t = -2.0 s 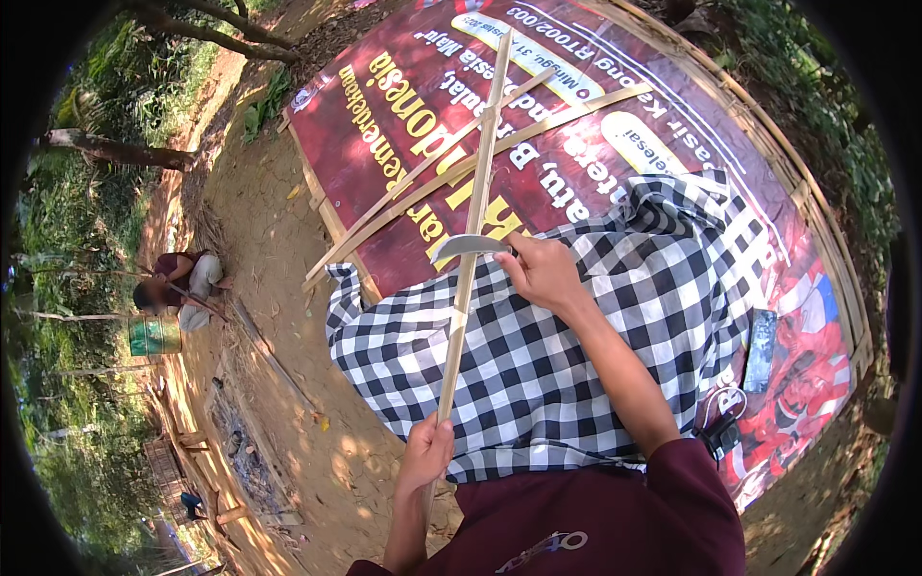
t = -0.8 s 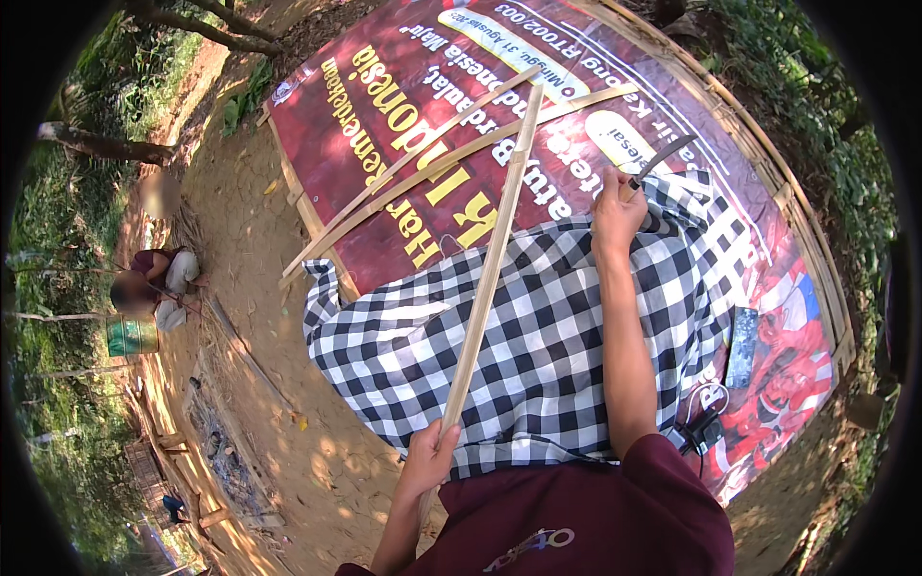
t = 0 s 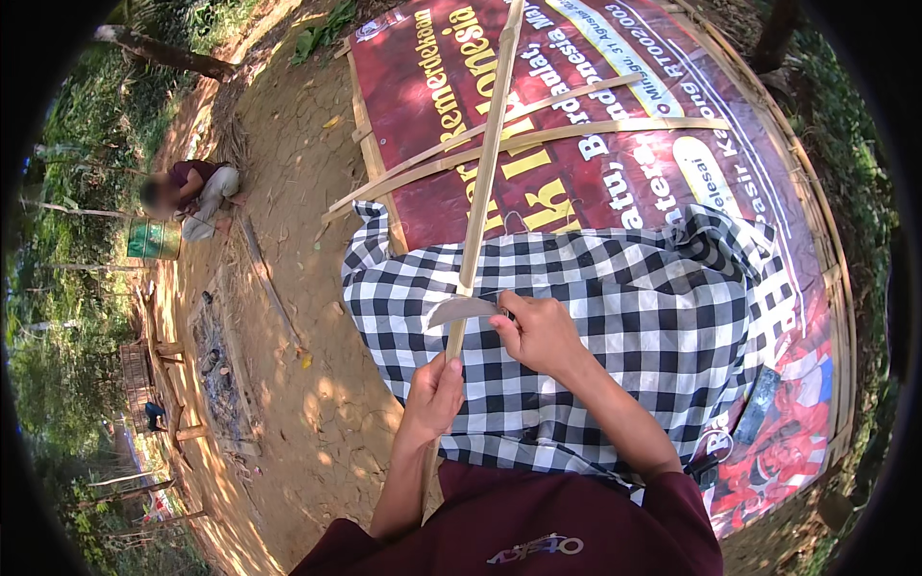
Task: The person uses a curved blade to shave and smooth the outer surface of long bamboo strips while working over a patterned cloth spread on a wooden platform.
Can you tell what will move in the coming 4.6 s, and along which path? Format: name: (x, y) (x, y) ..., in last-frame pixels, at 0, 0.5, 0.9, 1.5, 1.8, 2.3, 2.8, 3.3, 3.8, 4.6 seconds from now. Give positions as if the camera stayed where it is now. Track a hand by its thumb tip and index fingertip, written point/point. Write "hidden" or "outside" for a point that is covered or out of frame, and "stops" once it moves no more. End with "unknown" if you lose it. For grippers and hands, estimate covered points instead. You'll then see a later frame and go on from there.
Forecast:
long bamboo strip: (470, 259) (464, 262) (479, 263) (481, 254) (489, 256) (506, 260) (496, 256) stops
curved knife: (475, 307) (494, 271) (501, 274) (485, 307) (511, 267) (505, 279) (495, 289) (504, 280) (509, 258) (507, 275)
left hand: (455, 357)/(458, 384) (462, 362)/(457, 377) (468, 360)/(465, 377) (471, 359)/(471, 379) (476, 369)/(477, 385) (488, 367)/(479, 386) (481, 363)/(475, 385) (475, 357)/(475, 376) (475, 357)/(465, 377) (478, 356)/(476, 377)
right hand: (487, 321)/(509, 315) (507, 284)/(533, 283) (510, 280)/(537, 280) (504, 304)/(524, 299) (522, 273)/(541, 275) (514, 292)/(539, 288) (509, 302)/(534, 298) (516, 293)/(540, 294) (518, 274)/(548, 276) (517, 288)/(542, 286)

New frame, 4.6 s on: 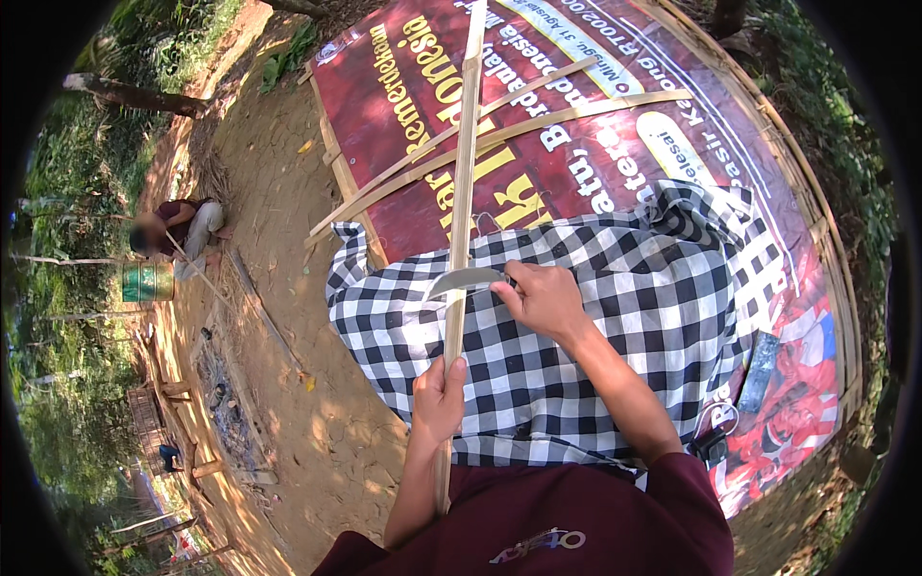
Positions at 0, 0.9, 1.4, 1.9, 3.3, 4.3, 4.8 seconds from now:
long bamboo strip: (460, 256) (474, 255) (470, 255) (477, 256) (485, 259) stops
curved knife: (478, 276) (478, 296) (489, 248) (469, 319) (507, 227) (498, 253) (502, 256)
left hand: (460, 359)/(462, 380) (472, 357)/(476, 375) (468, 356)/(467, 378) (469, 356)/(470, 377) (480, 363)/(477, 383) (469, 366)/(466, 385) (473, 369)/(467, 386)
right hand: (489, 288)/(516, 283) (494, 289)/(520, 278) (502, 265)/(533, 265) (485, 315)/(511, 294) (516, 246)/(543, 250) (510, 260)/(530, 261) (517, 252)/(532, 259)

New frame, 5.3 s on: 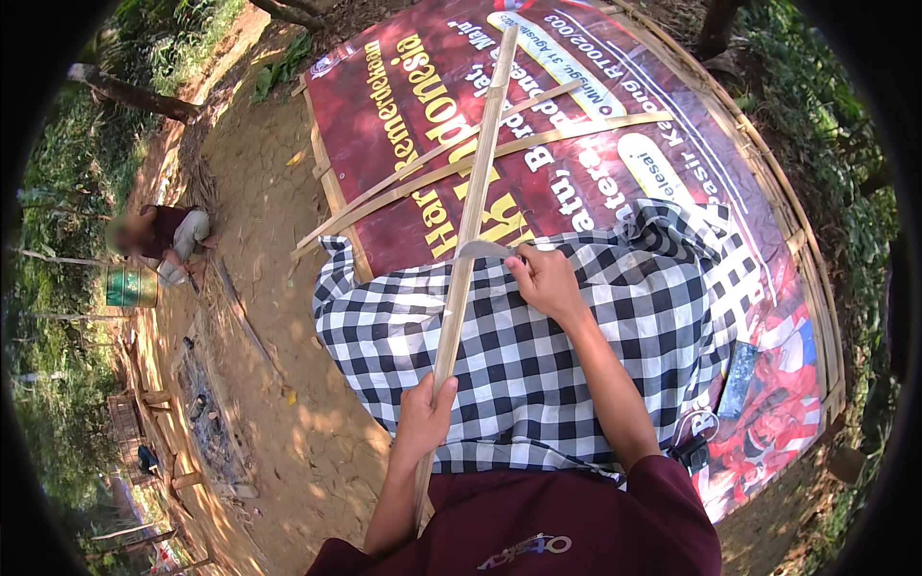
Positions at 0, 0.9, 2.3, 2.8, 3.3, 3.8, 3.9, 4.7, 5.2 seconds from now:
long bamboo strip: (461, 279) (498, 292) (479, 298) (482, 304) (493, 310) (502, 301) (510, 298) (526, 291) (535, 301)
curved knife: (491, 249) (545, 233) (498, 259) (481, 316) (493, 324) (505, 299) (534, 238) (534, 249) (590, 170)
left hand: (453, 379)/(450, 397) (482, 385)/(470, 396) (469, 379)/(469, 365) (475, 344)/(488, 360) (490, 351)/(494, 370) (495, 361)/(494, 376) (492, 367)/(494, 385) (488, 367)/(500, 398) (490, 370)/(503, 400)
right hand: (503, 261)/(521, 269) (514, 254)/(525, 269) (478, 301)/(484, 303) (501, 327)/(522, 320) (512, 327)/(536, 321) (528, 294)/(552, 291) (546, 261)/(568, 263) (557, 237)/(578, 237) (588, 206)/(605, 220)

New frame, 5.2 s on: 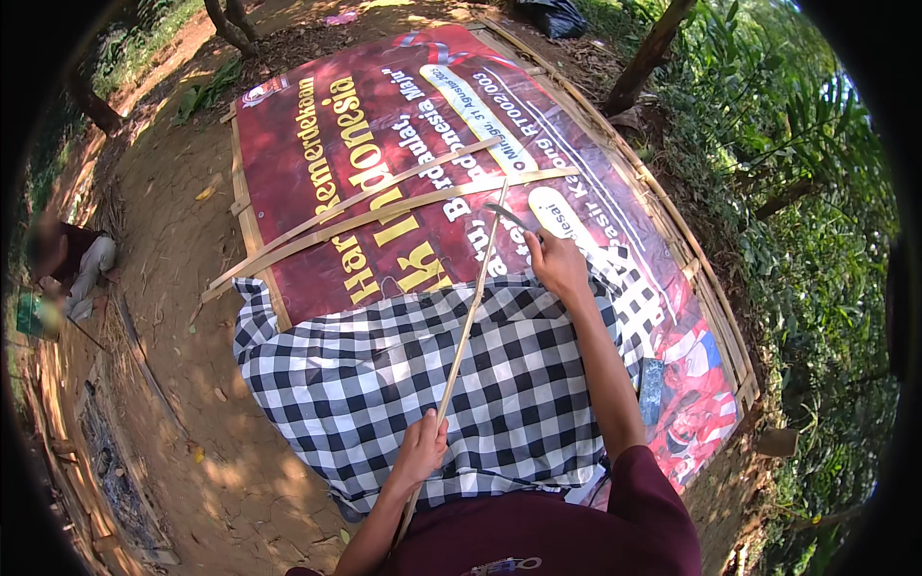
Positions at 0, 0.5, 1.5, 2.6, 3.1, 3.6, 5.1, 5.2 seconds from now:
long bamboo strip: (464, 340) (462, 339) (429, 333) (454, 345) (461, 341) (469, 340) (483, 358) (489, 362)
curved knife: (514, 220) (508, 229) (561, 233) (495, 250) (488, 266) (521, 252) (622, 222) (612, 219)
left hand: (427, 408)/(442, 435) (424, 409)/(439, 436) (398, 405)/(414, 439) (419, 415)/(430, 439) (423, 409)/(437, 437) (427, 413)/(441, 440) (439, 417)/(443, 445) (441, 416)/(445, 444)
right hand: (512, 252)/(525, 264) (525, 246)/(536, 263) (560, 248)/(559, 271) (502, 267)/(520, 276) (506, 269)/(524, 274) (533, 273)/(550, 276) (592, 236)/(590, 241) (582, 238)/(585, 240)

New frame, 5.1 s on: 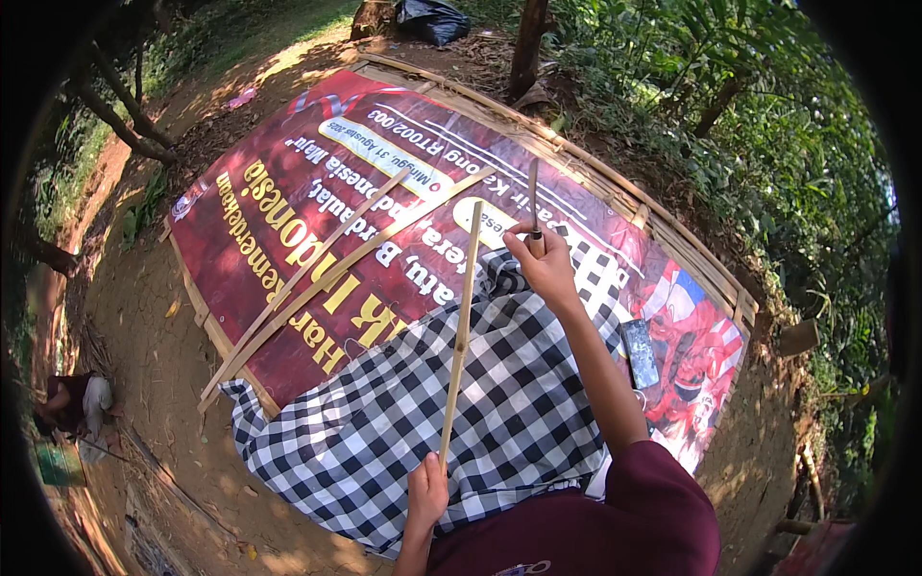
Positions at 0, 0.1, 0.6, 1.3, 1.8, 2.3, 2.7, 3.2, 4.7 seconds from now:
long bamboo strip: (454, 386) (461, 388) (467, 379) (573, 370) (639, 413) (608, 405) (610, 406) (629, 424) (660, 442)
curved knife: (533, 209) (523, 209) (509, 220) (662, 251) (745, 342) (703, 351) (703, 363) (726, 402) (757, 389)
left hand: (431, 454)/(446, 477) (433, 453)/(447, 476) (432, 445)/(434, 469) (497, 418)/(492, 449) (562, 425)/(542, 451) (538, 424)/(519, 446) (538, 429)/(518, 449) (550, 448)/(528, 463) (576, 469)/(547, 481)
right hand: (507, 235)/(510, 240) (499, 241)/(506, 240) (515, 255)/(522, 257) (651, 272)/(660, 268) (731, 358)/(737, 356) (688, 364)/(686, 370) (685, 367)/(681, 373) (706, 385)/(697, 391) (739, 406)/(733, 413)

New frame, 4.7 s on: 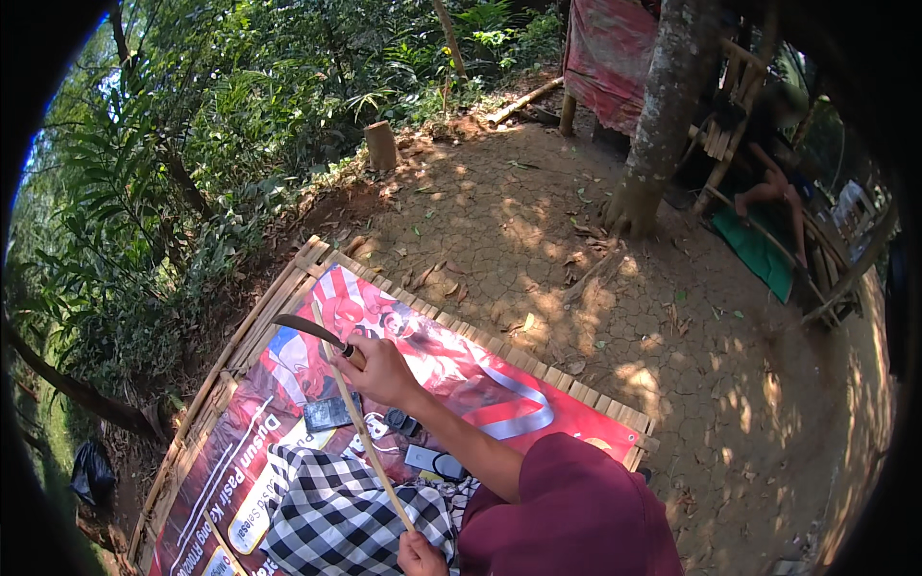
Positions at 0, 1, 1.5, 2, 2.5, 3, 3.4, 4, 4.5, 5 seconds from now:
long bamboo strip: (372, 455) (399, 459) (385, 488) (329, 457) (318, 475) (317, 485) (324, 508) (350, 523) outside outside
curved knife: (320, 333) (349, 329) (451, 274) (339, 355) (340, 510) (337, 519) (330, 528) (338, 522) outside outside
left hand: (404, 530)/(424, 544) (426, 525)/(437, 529) (425, 546)/(440, 550) (357, 528)/(386, 537) (344, 526)/(373, 530) (341, 534)/(372, 535) (339, 544)/(372, 537) (365, 561)/(395, 539) outside outside
right hand: (335, 359)/(347, 358) (365, 355)/(374, 350) (436, 274)/(439, 291) (344, 377)/(361, 385) (354, 516)/(367, 503) (351, 521)/(365, 507) (347, 530)/(359, 513) (353, 528)/(361, 506) outside/(335, 572) outside

